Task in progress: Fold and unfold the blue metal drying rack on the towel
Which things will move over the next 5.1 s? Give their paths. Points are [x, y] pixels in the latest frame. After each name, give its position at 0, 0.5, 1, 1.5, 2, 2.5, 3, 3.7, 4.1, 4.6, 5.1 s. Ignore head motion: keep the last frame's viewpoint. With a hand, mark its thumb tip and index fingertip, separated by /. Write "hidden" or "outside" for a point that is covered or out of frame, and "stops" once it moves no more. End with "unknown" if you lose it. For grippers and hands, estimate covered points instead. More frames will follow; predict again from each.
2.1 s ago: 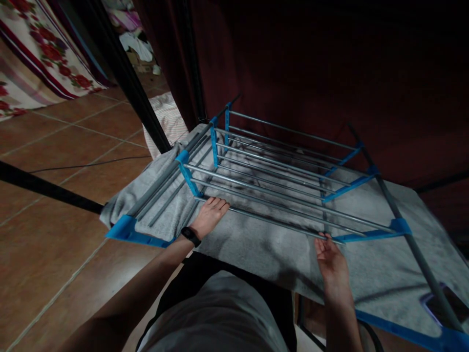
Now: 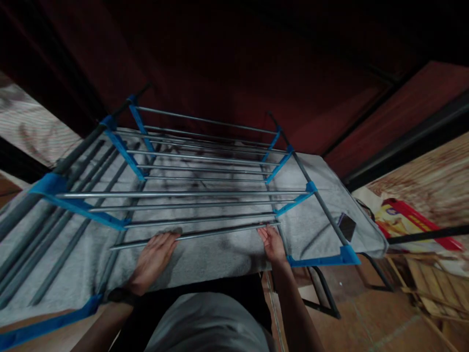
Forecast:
silver metal rod: [205, 234] [206, 234] [205, 234] [207, 232] [208, 230] [207, 228] [207, 228] [209, 224] [202, 222] [212, 221] [212, 221]
left hand: [177, 243]/[180, 238] [179, 247]/[181, 241] [178, 250]/[182, 241] [182, 248]/[184, 240] [185, 244]/[186, 236] [186, 243]/[187, 235] [185, 241]/[187, 233] [186, 235]/[188, 228] [185, 230]/[189, 225] stops
right hand: [267, 227]/[269, 229] [268, 222]/[268, 225] [273, 218]/[273, 219] [276, 213]/[276, 216] [277, 211]/[277, 214] [276, 212]/[277, 214] [276, 211]/[277, 213] [267, 216]/[266, 218] [258, 220]/[256, 219] stops

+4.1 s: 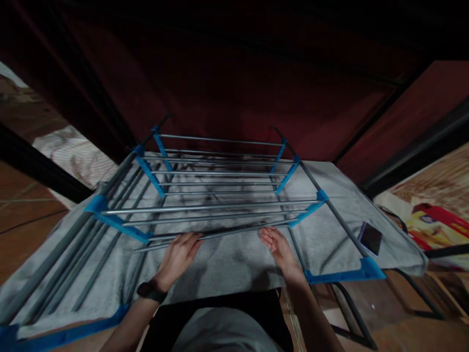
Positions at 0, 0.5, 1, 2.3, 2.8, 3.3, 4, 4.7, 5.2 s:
silver metal rod: [216, 234] [226, 232] [226, 233] [232, 254] [228, 258] [237, 259] [235, 241] [218, 237] [219, 237]
left hand: [201, 242]/[204, 237] [202, 238]/[204, 234] [203, 239]/[204, 234] [202, 264]/[206, 260] [197, 269]/[203, 260] [195, 269]/[204, 261] [191, 250]/[202, 239] [187, 251]/[193, 240] [189, 254]/[194, 241]
right hand: [270, 231]/[269, 230] [269, 235]/[268, 230] [270, 233]/[270, 230] [274, 245]/[274, 244] unknown

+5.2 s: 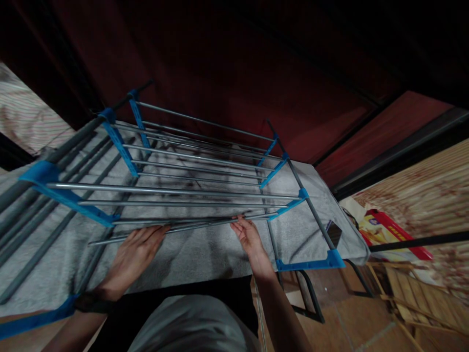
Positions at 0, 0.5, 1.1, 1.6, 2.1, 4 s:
left hand: [162, 241]/[169, 229] [163, 240]/[171, 228] [164, 231]/[172, 221] [162, 229]/[174, 220] [110, 237]/[104, 230] unknown
right hand: [240, 220]/[243, 221] [241, 220]/[244, 221] [231, 224]/[229, 225] [215, 226]/[207, 217] [215, 224]/[209, 219] [212, 222]/[206, 216]

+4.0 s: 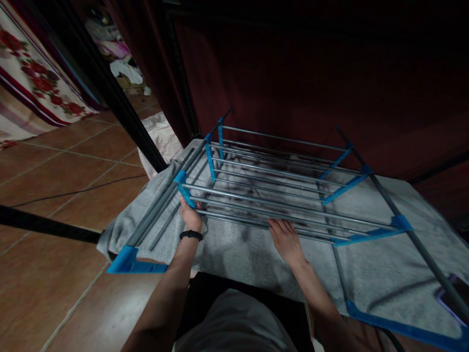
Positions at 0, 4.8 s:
right hand: [272, 230]/[266, 222] [191, 211]/[194, 211]

